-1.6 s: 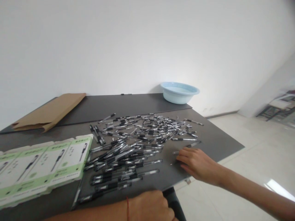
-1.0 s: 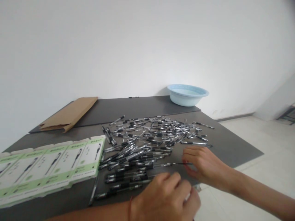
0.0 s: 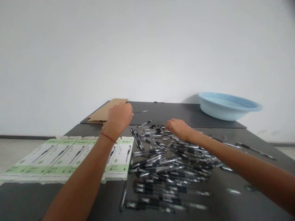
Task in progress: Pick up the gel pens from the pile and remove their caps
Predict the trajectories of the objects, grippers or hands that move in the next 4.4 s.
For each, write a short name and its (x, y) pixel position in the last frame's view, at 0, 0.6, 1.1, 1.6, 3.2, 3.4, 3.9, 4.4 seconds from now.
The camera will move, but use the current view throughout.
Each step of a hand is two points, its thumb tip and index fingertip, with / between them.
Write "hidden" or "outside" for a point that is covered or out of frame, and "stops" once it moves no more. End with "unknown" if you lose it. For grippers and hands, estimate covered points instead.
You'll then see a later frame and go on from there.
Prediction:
thin black ink refill: (139, 112) (138, 110) (137, 103) (145, 97) (138, 105) (139, 105) (149, 89) (151, 91)
clear pen barrel with black grip: hidden (159, 128) (176, 108) (180, 102) (258, 188) stops
clear gel pen with black grip: hidden hidden hidden hidden (157, 134) (157, 134) (179, 99) hidden
left hand: (132, 114)/(130, 114) (130, 111)/(129, 111) (129, 106)/(127, 108) (136, 99)/(139, 101) (132, 102)/(133, 105) (132, 101)/(133, 106) (135, 87)/(137, 92) (140, 91)/(142, 94)
right hand: (169, 129)/(167, 131) (158, 130)/(158, 129) (168, 113)/(168, 114) (175, 98)/(174, 102) (159, 134)/(156, 135) (157, 134)/(157, 135) (182, 97)/(184, 99) unknown

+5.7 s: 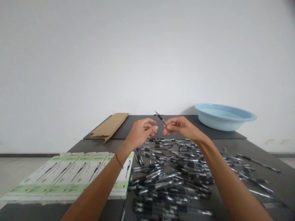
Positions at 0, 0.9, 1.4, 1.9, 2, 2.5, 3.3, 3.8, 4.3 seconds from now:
clear gel pen with black grip: (164, 122) (199, 105) (250, 100) (232, 98) (228, 102) (218, 108) (212, 111) stops
small silver pen tip cone: hidden hidden hidden hidden hidden (155, 160) (184, 159) (187, 165) (191, 167)
left hand: (157, 130)/(157, 128) (166, 154)/(169, 153) (214, 181)/(218, 182) (158, 155)/(161, 155) (150, 153)/(153, 153) (156, 161)/(155, 164) (184, 156)/(189, 163) (194, 169)/(191, 170) (193, 168)/(194, 171)
right hand: (166, 130)/(165, 128) (195, 101)/(200, 115) (245, 94)/(252, 110) (226, 98)/(237, 112) (222, 102)/(233, 115) (214, 109)/(223, 121) (209, 112)/(219, 125) stops

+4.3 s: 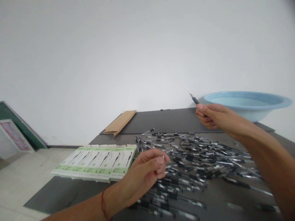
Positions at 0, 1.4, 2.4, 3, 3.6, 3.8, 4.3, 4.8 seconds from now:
clear gel pen with black grip: (198, 104) (194, 134) (190, 151) (184, 149) (183, 148) (183, 148) (182, 150) (174, 149)
small silver pen tip cone: (164, 158) (168, 157) (170, 154) (172, 149) (170, 148) (170, 149) (171, 150) hidden
left hand: (165, 159)/(168, 162) (161, 166)/(167, 163) (165, 163)/(171, 161) (170, 154)/(172, 150) (167, 149)/(168, 152) (168, 153)/(169, 142) (167, 151)/(171, 154) (162, 149)/(162, 152)
right hand: (195, 105)/(208, 118) (196, 141)/(211, 145) (191, 156)/(206, 163) (184, 151)/(195, 160) (185, 152)/(191, 160) (184, 153)/(193, 162) (183, 154)/(191, 162) (172, 154)/(184, 165)

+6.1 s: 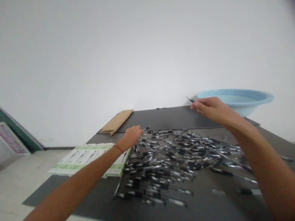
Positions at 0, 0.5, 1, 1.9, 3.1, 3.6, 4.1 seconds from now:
clear gel pen with black grip: (195, 103) (208, 97) (216, 93) (205, 104) (190, 112) (186, 111) (186, 112)
small silver pen tip cone: (187, 98) (200, 91) (208, 87) (195, 101) (180, 109) hidden hidden
clear pen cap: hidden hidden (167, 130) (121, 99) (165, 105) (176, 107) (177, 107)
left hand: (141, 135)/(143, 136) (155, 132)/(157, 132) (167, 132)/(165, 132) (123, 95)/(118, 91) (166, 105)/(163, 103) (176, 107)/(173, 105) (177, 107)/(174, 107)
right hand: (193, 104)/(191, 110) (205, 99)/(203, 105) (215, 97)/(213, 102) (202, 107)/(205, 113) (189, 113)/(188, 122) (184, 112)/(184, 121) (184, 112)/(183, 120)

